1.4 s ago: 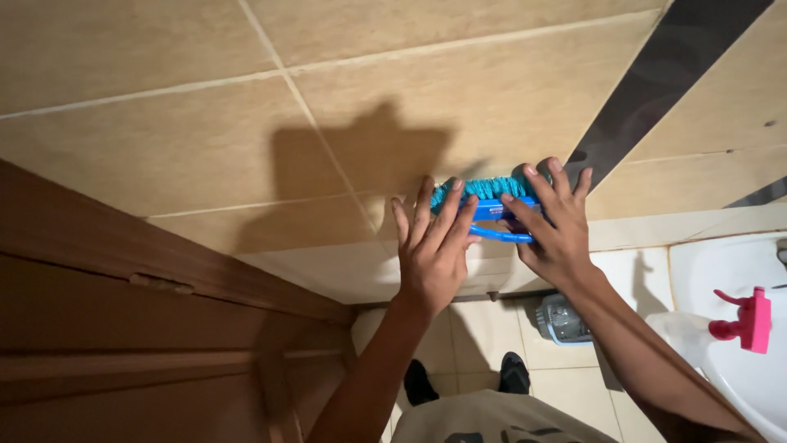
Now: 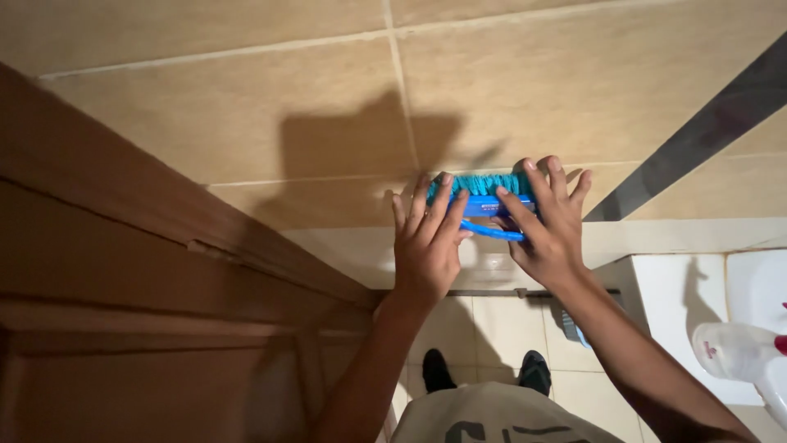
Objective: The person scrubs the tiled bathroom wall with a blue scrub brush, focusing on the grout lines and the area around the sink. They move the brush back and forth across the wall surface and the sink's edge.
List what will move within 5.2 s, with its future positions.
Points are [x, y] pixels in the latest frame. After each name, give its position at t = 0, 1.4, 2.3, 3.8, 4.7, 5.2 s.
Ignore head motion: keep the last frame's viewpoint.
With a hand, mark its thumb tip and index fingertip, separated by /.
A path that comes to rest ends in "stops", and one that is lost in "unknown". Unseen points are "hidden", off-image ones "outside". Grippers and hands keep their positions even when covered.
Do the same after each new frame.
blue scrub brush: [484, 206] [584, 201] [515, 205] [483, 209] [483, 223] [479, 227]
left hand: [465, 230]/[464, 193] [569, 230]/[577, 188] [501, 232]/[501, 192] [465, 231]/[466, 194] [467, 241]/[466, 212] [466, 243]/[462, 217]
right hand: [500, 217]/[498, 189] [601, 220]/[602, 187] [541, 219]/[533, 192] [506, 227]/[498, 197] [503, 237]/[497, 214] [498, 238]/[492, 220]

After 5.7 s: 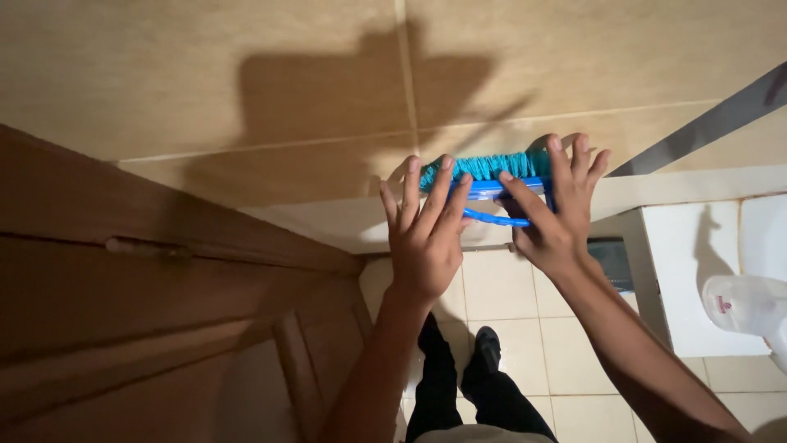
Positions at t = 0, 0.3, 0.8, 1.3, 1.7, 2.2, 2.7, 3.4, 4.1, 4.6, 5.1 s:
blue scrub brush: [487, 188] [489, 182] [502, 167] [517, 155] [517, 159] [505, 175] [498, 191] [503, 188] [538, 182] [575, 190] [632, 198]
left hand: [469, 214]/[467, 178] [471, 210]/[469, 169] [473, 200]/[480, 153] [486, 191]/[497, 136] [484, 193]/[495, 141] [487, 206]/[486, 162] [477, 215]/[479, 179] [485, 214]/[483, 177] [530, 239]/[544, 206] [539, 217]/[548, 204] [591, 217]/[604, 203]
right hand: [516, 203]/[504, 175] [515, 195]/[505, 167] [530, 180]/[521, 148] [545, 172]/[538, 132] [534, 176]/[534, 138] [530, 195]/[523, 160] [514, 204]/[513, 176] [521, 200]/[520, 174] [557, 200]/[555, 170] [581, 204]/[592, 178] [639, 224]/[667, 181]

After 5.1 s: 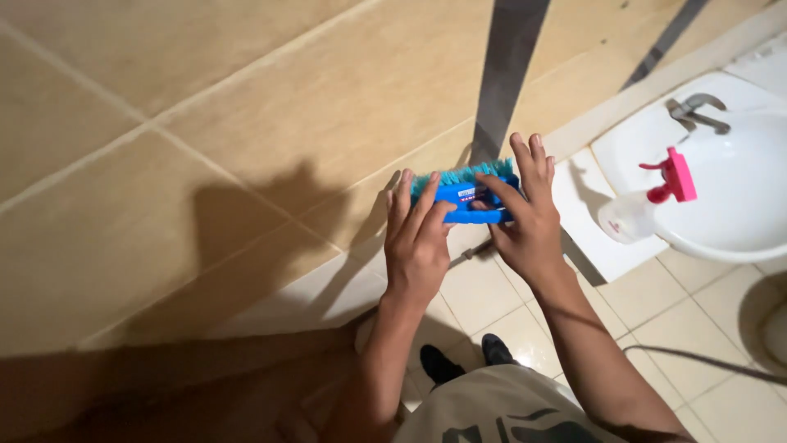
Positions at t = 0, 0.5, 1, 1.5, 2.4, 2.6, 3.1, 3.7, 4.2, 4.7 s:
blue scrub brush: [466, 196] [510, 201] [588, 203] [785, 203] outside outside outside outside outside outside
left hand: [449, 219]/[447, 208] [488, 216]/[490, 202] [557, 217]/[567, 204] [737, 223]/[765, 206] outside outside outside outside outside outside
right hand: [485, 209]/[478, 176] [527, 222]/[527, 180] [599, 230]/[614, 179] [763, 232]/outside outside outside outside outside outside outside

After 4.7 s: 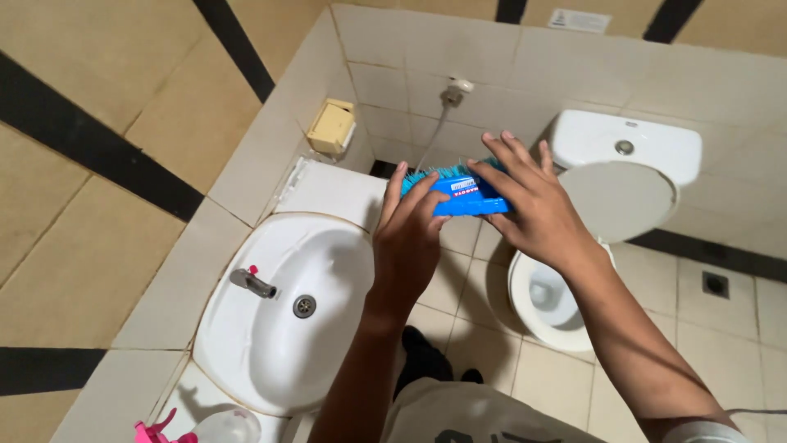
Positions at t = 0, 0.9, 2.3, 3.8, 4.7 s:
blue scrub brush: [459, 192] [333, 134] [324, 108] [327, 120] [338, 129]
left hand: [443, 213]/[440, 200] [329, 157]/[318, 140] [331, 130]/[319, 115] [328, 139]/[315, 125] [336, 151]/[323, 136]
right hand: [484, 218]/[470, 166] [363, 148]/[335, 115] [352, 119]/[304, 87] [353, 126]/[318, 106] [357, 130]/[328, 116]

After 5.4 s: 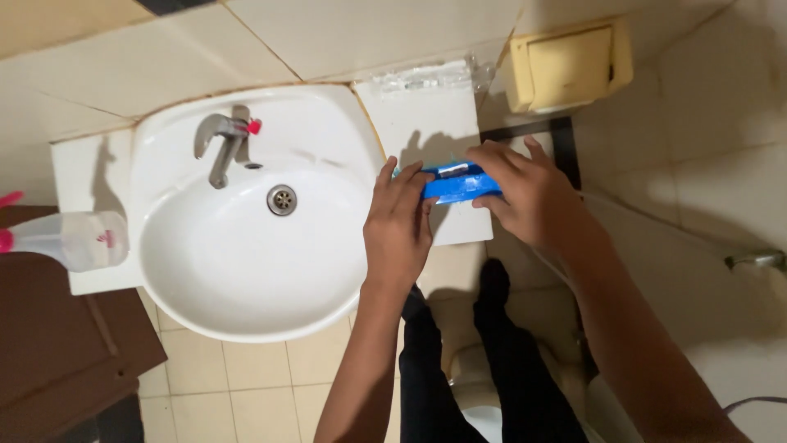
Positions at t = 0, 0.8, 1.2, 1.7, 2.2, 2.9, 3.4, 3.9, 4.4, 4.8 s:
blue scrub brush: [453, 183] [445, 187] [445, 179] [454, 147] [454, 151] [453, 195] [452, 207] [448, 181] [442, 140] [438, 123]
left hand: [425, 200]/[428, 176] [446, 211]/[421, 150] [442, 197]/[415, 147] [444, 158]/[426, 115] [443, 166]/[425, 120] [447, 212]/[429, 172] [444, 221]/[431, 178] [436, 198]/[426, 154] [429, 158]/[419, 110] [424, 144]/[414, 94]
right hand: [477, 208]/[470, 153] [459, 210]/[454, 146] [459, 196]/[449, 143] [461, 168]/[460, 108] [458, 176]/[463, 136] [458, 219]/[464, 181] [460, 230]/[460, 182] [454, 204]/[453, 153] [444, 164]/[444, 113] [442, 147]/[434, 105]

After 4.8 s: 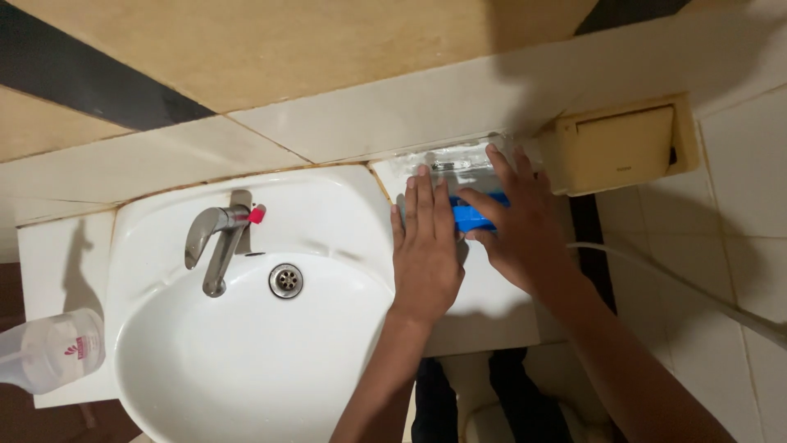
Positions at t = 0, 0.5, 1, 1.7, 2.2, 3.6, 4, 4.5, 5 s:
blue scrub brush: [467, 212] [470, 232] [472, 271] [481, 319] [504, 330] [481, 318] [478, 284] [471, 249] [474, 262]
left hand: [450, 235]/[439, 181] [456, 256]/[438, 199] [467, 294]/[445, 242] [472, 340]/[450, 290] [494, 350]/[476, 300] [458, 339]/[433, 293] [462, 306]/[434, 258] [455, 271]/[427, 222] [457, 284]/[429, 236]
right hand: [471, 235]/[462, 192] [473, 256]/[470, 204] [479, 293]/[477, 234] [488, 340]/[483, 285] [512, 352]/[509, 297] [499, 338]/[503, 277] [497, 304]/[507, 244] [491, 271]/[496, 211] [490, 286]/[497, 224]

